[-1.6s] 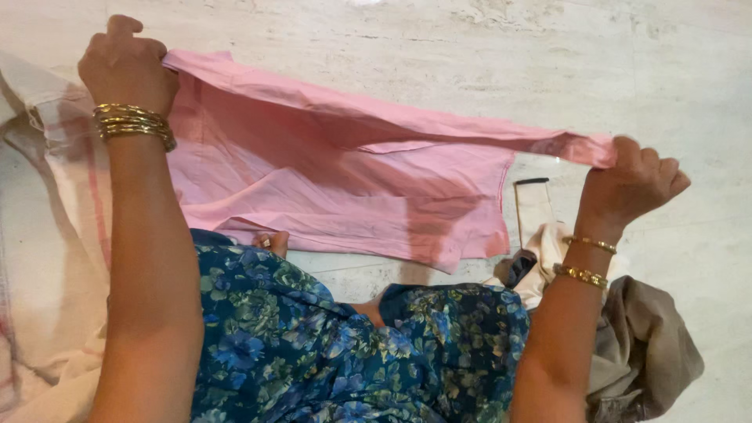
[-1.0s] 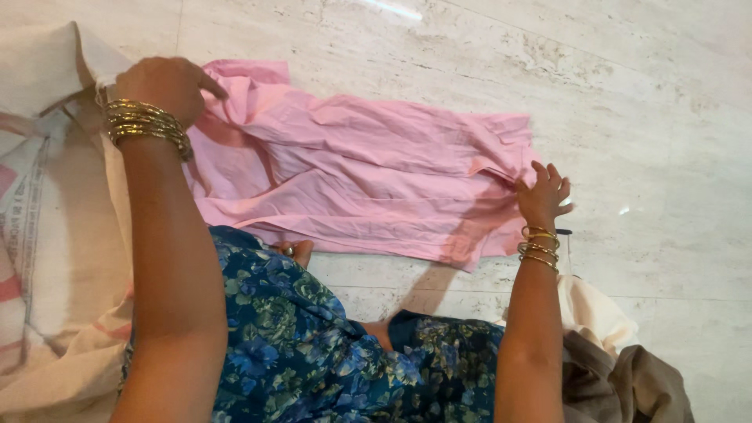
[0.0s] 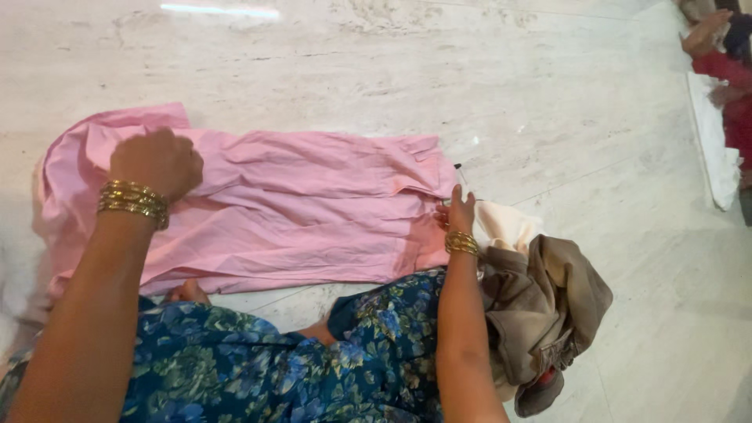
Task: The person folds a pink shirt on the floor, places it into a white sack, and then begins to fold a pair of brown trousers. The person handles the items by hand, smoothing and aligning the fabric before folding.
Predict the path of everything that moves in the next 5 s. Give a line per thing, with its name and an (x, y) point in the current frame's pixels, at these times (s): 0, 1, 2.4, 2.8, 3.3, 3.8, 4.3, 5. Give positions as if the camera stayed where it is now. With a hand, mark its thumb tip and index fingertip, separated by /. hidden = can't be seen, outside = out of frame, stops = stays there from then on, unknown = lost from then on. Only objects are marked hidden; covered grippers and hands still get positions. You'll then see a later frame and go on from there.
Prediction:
pink long-sleeved shirt: (259, 209) (262, 203) (253, 211) (252, 205) (240, 190) (173, 209) stops
left hand: (194, 155)/(180, 162) (144, 158)/(144, 153) (130, 174)/(134, 149) (117, 181)/(109, 148) (91, 193)/(94, 151) (184, 257)/(177, 257) (209, 259)/(183, 240) (154, 221)/(146, 199)
right hand: (457, 189)/(470, 196) (422, 163)/(426, 163) (433, 137)/(432, 134) (458, 162)/(460, 146) (334, 155)/(331, 146) (176, 181)/(176, 165) (190, 178)/(194, 162) (302, 156)/(311, 146)

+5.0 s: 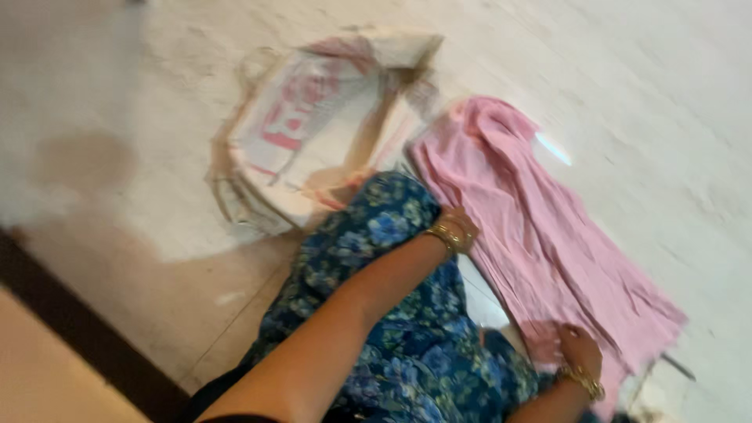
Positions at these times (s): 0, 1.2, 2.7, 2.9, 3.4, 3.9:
pink long-sleeved shirt: (543, 247) (505, 316) (504, 299) (502, 291) (509, 300) (523, 319)
left hand: (474, 240)/(480, 231) (489, 374)/(488, 363) (494, 399)/(490, 386) (493, 399)/(489, 383) (486, 391)/(487, 383) (461, 242)/(464, 235)
right hand: (552, 318)/(559, 321) outside outside (619, 416)/(637, 401) outside outside

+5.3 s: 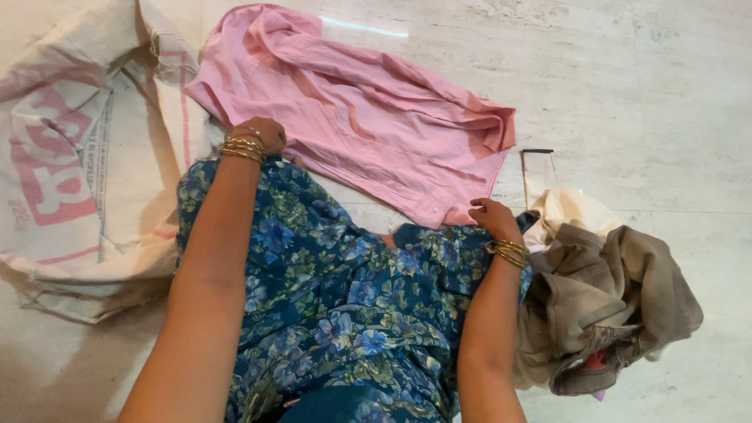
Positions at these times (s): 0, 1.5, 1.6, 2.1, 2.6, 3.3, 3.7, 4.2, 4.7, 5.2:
pink long-sleeved shirt: (358, 118) (358, 118) (358, 118) (358, 118) (358, 118) (378, 114) (368, 121) (370, 130) stops
left hand: (280, 142)/(283, 141) (283, 139)/(282, 139) (284, 139)/(282, 138) (285, 136)/(279, 136) (274, 147)/(276, 142) (228, 116)/(239, 85) (231, 128)/(229, 121) (259, 123)/(263, 116) (253, 155)/(262, 144) (250, 150)/(242, 141)
right hand: (472, 213)/(475, 204) (465, 217)/(469, 208) (465, 218)/(469, 209) (460, 218)/(464, 209) (459, 227)/(461, 219) (459, 211)/(492, 215) (482, 213)/(502, 217) (428, 226)/(436, 205) (443, 198)/(446, 198) (495, 162)/(494, 165)

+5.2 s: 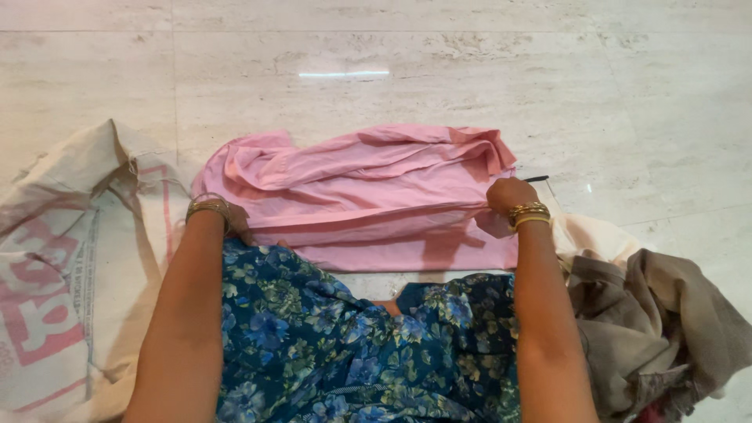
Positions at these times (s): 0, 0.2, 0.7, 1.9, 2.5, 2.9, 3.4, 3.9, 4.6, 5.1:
pink long-sleeved shirt: (358, 200) (364, 202) (356, 193) (346, 190) (346, 192) (332, 208) (350, 216) (354, 204) (351, 213) (344, 207)
left hand: (245, 244)/(238, 235) (233, 237)/(229, 229) (233, 222)/(228, 215) (265, 209)/(272, 201) (256, 223)/(255, 218) (240, 205)/(236, 204) (229, 167)/(220, 150) (224, 148)/(224, 145) (220, 175)/(212, 173) (271, 190)/(287, 161)
right hand: (496, 197)/(496, 199) (508, 196)/(501, 198) (517, 228)/(509, 218) (451, 257)/(447, 232) (473, 233)/(484, 226) (471, 210)/(474, 201) (489, 190)/(522, 171) (541, 173)/(533, 163) (531, 201)/(534, 185) (520, 193)/(543, 171)

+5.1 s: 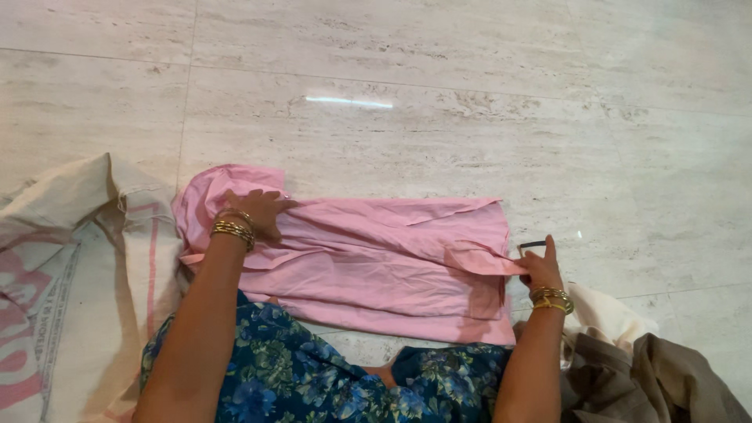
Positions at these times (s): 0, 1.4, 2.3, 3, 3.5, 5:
pink long-sleeved shirt: (347, 261) (331, 235) (317, 240) (318, 244) (330, 254) (322, 256)
left hand: (271, 233)/(291, 204) (231, 180)/(239, 171) (221, 172)/(224, 167) (198, 168)/(210, 145) (202, 218)/(218, 225) (201, 186)/(204, 183)
right hand: (519, 259)/(541, 239) (455, 195)/(455, 192) (458, 192)/(454, 172) (485, 223)/(484, 228) (498, 253)/(500, 254) (502, 194)/(501, 180)

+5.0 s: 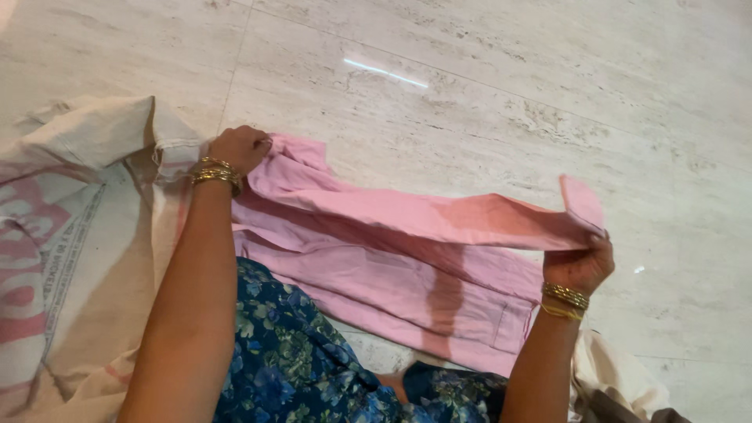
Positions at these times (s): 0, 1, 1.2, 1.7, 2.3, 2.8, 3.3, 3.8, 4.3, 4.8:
pink long-sleeved shirt: (382, 253) (377, 246) (375, 240) (375, 234) (367, 234) (364, 233) (365, 232) (367, 231) (379, 233) (389, 243)
left hand: (265, 147)/(267, 143) (268, 144)/(283, 138) (312, 172)/(311, 163) (302, 191)/(298, 157) (331, 178)/(328, 164) (365, 211)/(362, 181) (344, 201)/(340, 172) (368, 207)/(349, 172) (232, 143)/(226, 148) (249, 144)/(245, 169)
right hand: (595, 237)/(597, 221) (535, 311)/(549, 283) (509, 308)/(524, 278) (575, 290)/(565, 297) (493, 254)/(500, 242) (439, 260)/(454, 234) (501, 257)/(531, 249) (481, 252)/(497, 236) (526, 283)/(555, 291) (550, 292)/(558, 296)

